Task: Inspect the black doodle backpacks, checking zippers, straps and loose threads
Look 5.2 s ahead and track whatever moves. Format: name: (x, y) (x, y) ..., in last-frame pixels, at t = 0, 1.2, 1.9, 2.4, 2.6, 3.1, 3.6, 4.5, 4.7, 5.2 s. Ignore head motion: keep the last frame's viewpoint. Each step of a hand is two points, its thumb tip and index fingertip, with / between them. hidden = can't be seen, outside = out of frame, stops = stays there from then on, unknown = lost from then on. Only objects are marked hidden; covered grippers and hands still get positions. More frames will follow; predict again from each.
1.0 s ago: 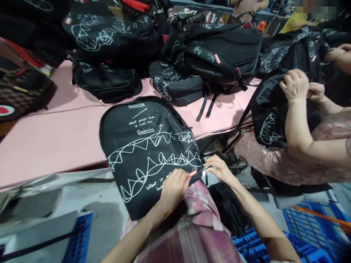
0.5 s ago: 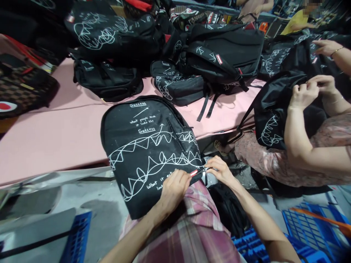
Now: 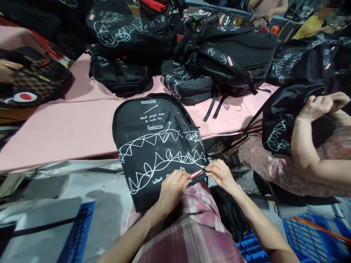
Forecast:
small thread snips: (204, 170) (198, 173) (211, 166) (210, 166) (210, 167) (208, 167) (205, 167) (198, 170) (197, 171) (201, 166)
left hand: (190, 179)/(191, 180) (184, 180)/(186, 178) (188, 176)/(186, 180) (185, 178)/(186, 183) (185, 178)/(186, 182) (185, 178)/(187, 182) (184, 178)/(186, 183) (184, 178)/(185, 183) (183, 179)/(185, 184) (196, 204)/(196, 210)
right hand: (206, 174)/(205, 170) (200, 177)/(198, 174) (211, 167)/(211, 167) (211, 167)/(211, 167) (210, 168)/(209, 167) (208, 169)/(208, 168) (201, 170)/(201, 168) (195, 172)/(195, 172) (194, 173)/(195, 173) (198, 169)/(198, 166)

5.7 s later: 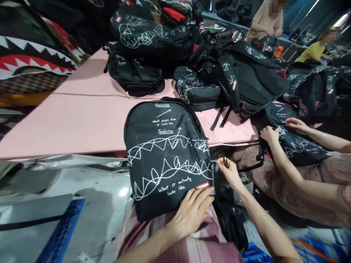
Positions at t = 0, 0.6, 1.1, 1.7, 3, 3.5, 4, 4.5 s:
black doodle backpack: (168, 157) (167, 157) (163, 153) (165, 155) (166, 161) (171, 167) (165, 157) (166, 161)
small thread snips: (225, 161) (205, 167) (218, 135) hidden hidden (202, 128) (196, 128) (211, 140)
left hand: (208, 208)/(210, 202) (189, 146)/(184, 136) (181, 146)/(176, 138) (125, 116)/(125, 113) (165, 146)/(168, 142) (165, 156)/(170, 156) (164, 137)/(168, 131) (107, 97)/(109, 96)
right hand: (217, 163)/(217, 165) (202, 165)/(196, 166) (208, 137)/(205, 137) (183, 113)/(183, 107) (198, 171)/(200, 174) (203, 129)/(203, 129) (195, 122)/(194, 126) (204, 141)/(205, 139)

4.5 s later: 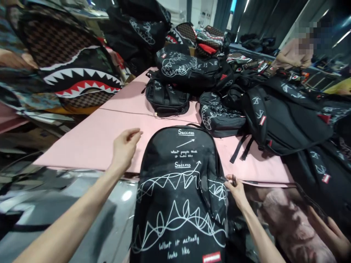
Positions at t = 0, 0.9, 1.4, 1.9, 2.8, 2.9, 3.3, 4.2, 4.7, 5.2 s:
black doodle backpack: (181, 197) (189, 189) (183, 208) (179, 212) (165, 232) (151, 245) outside outside outside (179, 262)
small thread snips: (234, 180) (239, 195) (230, 200) (168, 255) (209, 235) (216, 229) (240, 234) (222, 223) (232, 226) (198, 249)
left hand: (143, 131)/(144, 127) (193, 121)/(188, 128) (150, 182)/(156, 181) (142, 187)/(145, 189) (140, 190)/(135, 194) (155, 193)/(142, 199) (206, 220)/(206, 225) (204, 218)/(196, 230) (192, 235)/(177, 252) (186, 206)/(208, 175)
right hand: (226, 181)/(227, 177) (231, 190)/(227, 192) (221, 196)/(216, 195) (167, 252)/(149, 254) (187, 234)/(183, 233) (199, 228)/(195, 225) (225, 229)/(215, 223) (220, 231)/(221, 222) (222, 236)/(224, 218) (199, 248)/(200, 254)

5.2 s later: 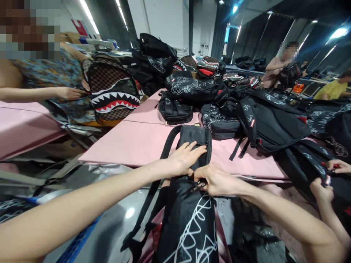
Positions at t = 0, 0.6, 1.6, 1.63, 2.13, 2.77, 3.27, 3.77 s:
black doodle backpack: (188, 197) (190, 188) (182, 181) (180, 179) (157, 185) (183, 167) (183, 162) (184, 156)
small thread snips: (199, 186) (208, 198) (188, 192) (184, 191) hidden hidden (195, 196) hidden
left hand: (192, 172)/(206, 152) (188, 216)/(185, 193) (175, 183)/(173, 181) (174, 180)/(172, 175) (122, 189)/(135, 184) (172, 152)/(175, 143) (183, 167)/(205, 160) (177, 170)/(202, 159)
right hand: (200, 186)/(200, 187) (201, 202)/(201, 199) (186, 185)/(184, 183) (185, 180)/(182, 179) (194, 173)/(193, 175) (202, 211)/(201, 199) (193, 196)/(187, 180) (185, 194)/(181, 183)

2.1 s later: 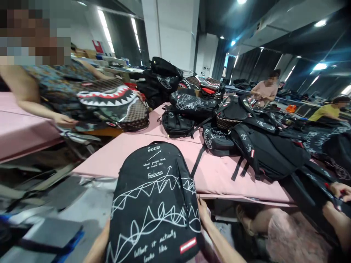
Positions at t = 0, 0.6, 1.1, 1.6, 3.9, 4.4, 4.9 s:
black doodle backpack: (155, 206) (187, 187) (187, 182) (188, 175) (193, 169) (199, 169) (195, 193)
small thread snips: hidden hidden (199, 222) hidden hidden hidden (209, 239)
left hand: (117, 210)/(131, 205) (176, 170)/(180, 160) (187, 187)/(210, 179) (179, 190)/(206, 179) unknown
right hand: (195, 193)/(193, 195) (206, 241)/(205, 226) (197, 223)/(191, 203) (188, 219)/(184, 205) outside/(332, 204) outside/(328, 200) (219, 225)/(210, 219)

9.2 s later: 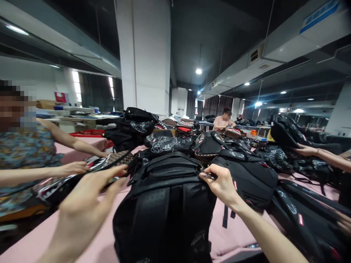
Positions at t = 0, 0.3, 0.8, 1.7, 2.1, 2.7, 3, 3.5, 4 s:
black doodle backpack: (165, 212) (169, 211) (164, 220) (166, 227) (166, 230) (165, 233) (161, 235) (159, 239) (157, 240)
small thread snips: (209, 175) (211, 175) (200, 156) (187, 164) (186, 157) (184, 161) (182, 162) hidden hidden
left hand: (142, 183)/(151, 170) (191, 196)/(188, 180) (184, 208)/(181, 179) (182, 219)/(182, 195) (156, 192)/(157, 186) (152, 190)/(154, 189) (150, 193)/(153, 189) (148, 195)/(151, 192) (147, 196)/(151, 192)
right hand: (202, 173)/(203, 177) (206, 173)/(206, 176) (189, 158)/(188, 163) (182, 170)/(176, 168) (178, 164)/(181, 170) (176, 171)/(180, 174) (177, 172)/(174, 160) (175, 176)/(173, 174) (171, 180)/(168, 178)

